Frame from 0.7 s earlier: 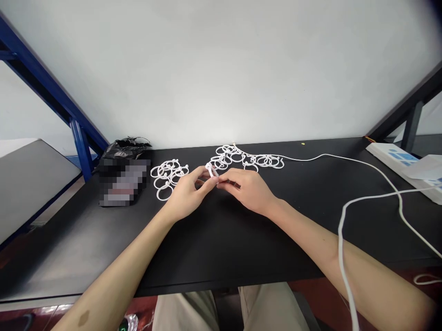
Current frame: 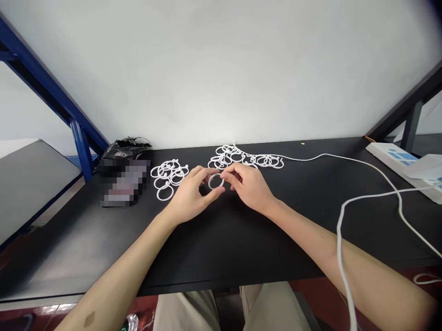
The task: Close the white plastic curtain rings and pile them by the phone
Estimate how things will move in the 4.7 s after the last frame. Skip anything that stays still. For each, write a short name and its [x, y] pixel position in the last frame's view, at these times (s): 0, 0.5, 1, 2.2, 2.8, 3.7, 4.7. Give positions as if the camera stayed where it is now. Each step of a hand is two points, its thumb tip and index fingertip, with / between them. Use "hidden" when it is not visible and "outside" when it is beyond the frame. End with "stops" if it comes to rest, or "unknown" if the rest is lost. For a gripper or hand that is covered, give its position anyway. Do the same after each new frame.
white plastic curtain ring: [215, 181] [216, 182] hidden [157, 203] stops
white plastic curtain ring: hidden hidden hidden [218, 191] [217, 191] [210, 186] hidden
left hand: [222, 188]/[221, 174] [221, 186]/[221, 177] [185, 170]/[178, 159] [220, 182]/[218, 174] [222, 188]/[218, 171] [212, 177]/[211, 174] [199, 176]/[202, 166]
right hand: [221, 173]/[223, 179] [223, 172]/[223, 180] [245, 174]/[245, 176] [221, 184]/[224, 179] [221, 174]/[219, 173] [230, 166]/[228, 173] [218, 183]/[219, 187]

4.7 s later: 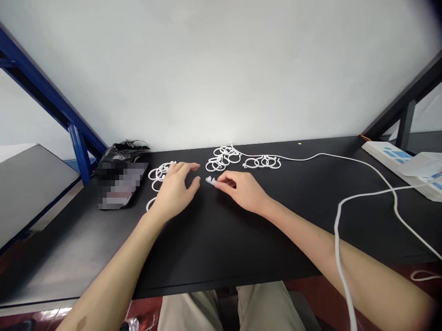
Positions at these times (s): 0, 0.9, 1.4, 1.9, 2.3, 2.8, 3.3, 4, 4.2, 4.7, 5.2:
white plastic curtain ring: [250, 163] [250, 163] [250, 163] [249, 164] [233, 165] [212, 175] [214, 181] [198, 171] hidden hidden hidden
tangled white curtain rings: [215, 165] [215, 165] [215, 165] [215, 165] [215, 165] [215, 165] [215, 165] [215, 165] [215, 165] [215, 170] [216, 173]
left hand: [198, 177]/[200, 168] [218, 195]/[218, 167] [221, 193]/[219, 175] [184, 170]/[175, 157] [199, 173]/[197, 166] [213, 185]/[213, 165] [216, 190]/[216, 174] [203, 177]/[199, 162] [183, 172]/[173, 157] [199, 176]/[199, 168] [209, 180]/[210, 170]
right hand: [216, 184]/[217, 188] [216, 179]/[218, 181] [218, 175]/[220, 180] [246, 165]/[247, 164] [234, 165]/[232, 167] [218, 177]/[216, 181] [217, 177]/[217, 175] [221, 173]/[221, 165] [224, 174]/[222, 167] [226, 172]/[219, 171] [225, 169]/[221, 165]

